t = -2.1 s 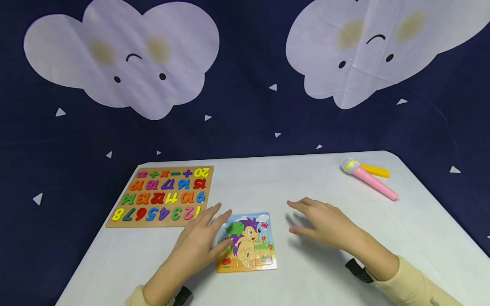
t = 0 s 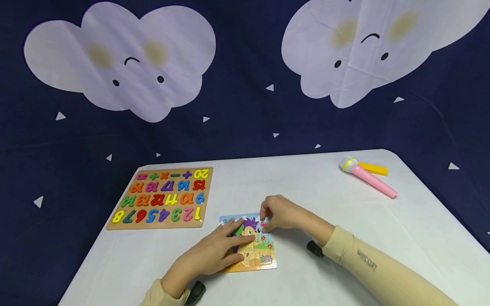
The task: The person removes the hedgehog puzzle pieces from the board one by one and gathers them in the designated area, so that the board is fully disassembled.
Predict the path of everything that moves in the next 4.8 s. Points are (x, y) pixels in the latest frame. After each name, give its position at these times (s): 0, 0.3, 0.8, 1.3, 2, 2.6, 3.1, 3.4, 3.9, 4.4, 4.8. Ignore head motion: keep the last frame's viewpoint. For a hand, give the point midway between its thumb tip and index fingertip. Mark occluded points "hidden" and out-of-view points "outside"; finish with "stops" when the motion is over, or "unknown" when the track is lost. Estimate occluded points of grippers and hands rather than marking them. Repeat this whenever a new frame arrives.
puzzle piece with pink butterfly: (261, 224) (261, 224) (261, 225) (261, 224) (268, 219) (319, 208) (348, 208) (354, 209) stops
right hand: (264, 227) (262, 227) (262, 226) (263, 225) (272, 220) (324, 209) (351, 210) (357, 211) (358, 211) (355, 208) (327, 203)

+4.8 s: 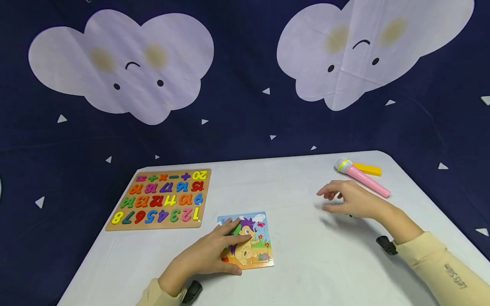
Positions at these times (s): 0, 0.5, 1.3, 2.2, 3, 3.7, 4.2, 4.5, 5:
puzzle piece with purple spikes and green leaves: (245, 222) (245, 222) (245, 222) (245, 222) (244, 222) (255, 217) (285, 210) (299, 207) (311, 206)
left hand: (248, 255) (236, 242) (236, 248) unknown
right hand: (322, 202) (274, 216) (245, 227) (245, 227) (245, 227) (259, 220) (290, 212) (304, 210) (314, 209)

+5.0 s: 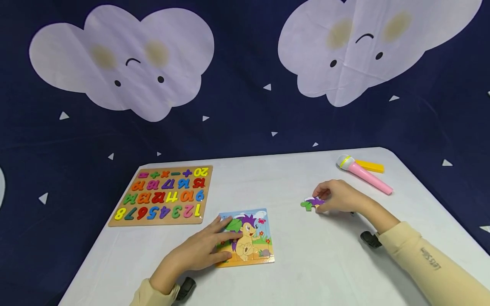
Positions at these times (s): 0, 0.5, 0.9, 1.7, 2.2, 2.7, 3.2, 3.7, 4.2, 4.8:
right hand: (316, 206) (317, 206) (317, 207) (318, 208) (318, 208) (318, 207) (307, 201) (268, 211) (239, 223) (229, 225)

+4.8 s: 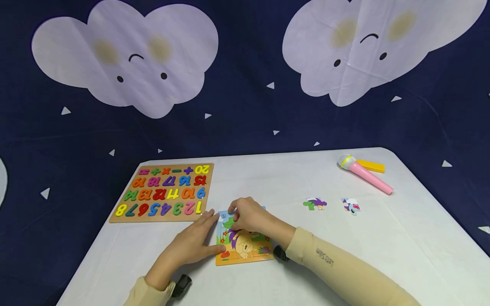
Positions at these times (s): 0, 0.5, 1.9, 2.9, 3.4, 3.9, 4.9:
puzzle piece with blue sky and green tree: (227, 220) (227, 220) (235, 216) (282, 202) (282, 205) (282, 205) hidden
right hand: (230, 222) (229, 222) (238, 217) (285, 202) (285, 206) (285, 206) (265, 222)

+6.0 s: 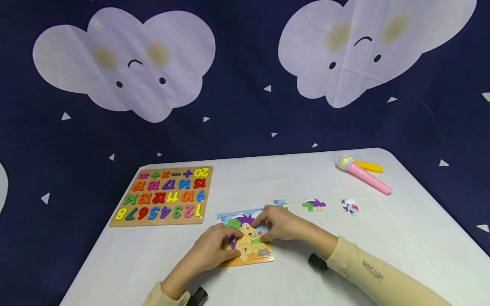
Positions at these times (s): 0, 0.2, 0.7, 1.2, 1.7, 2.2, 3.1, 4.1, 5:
puzzle piece with hedgehog mouth and red flower: (258, 233) (258, 233) (258, 232) (258, 230) (268, 224) (295, 219) (350, 222) (358, 228) (358, 229)
right hand: (258, 236) (258, 236) (258, 237) (260, 235) (273, 228) (303, 219) (355, 224) (362, 230) (362, 230)

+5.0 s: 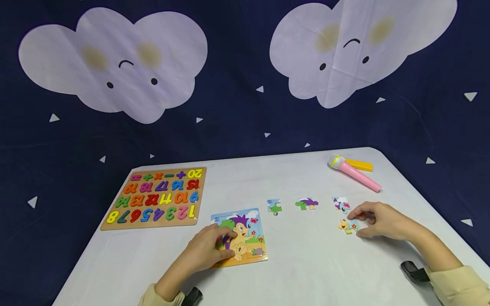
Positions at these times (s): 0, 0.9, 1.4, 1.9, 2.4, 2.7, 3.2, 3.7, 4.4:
left hand: (238, 247) (230, 254) (233, 265) stops
right hand: (354, 227) (306, 213) (268, 223) (249, 233) (240, 235) stops

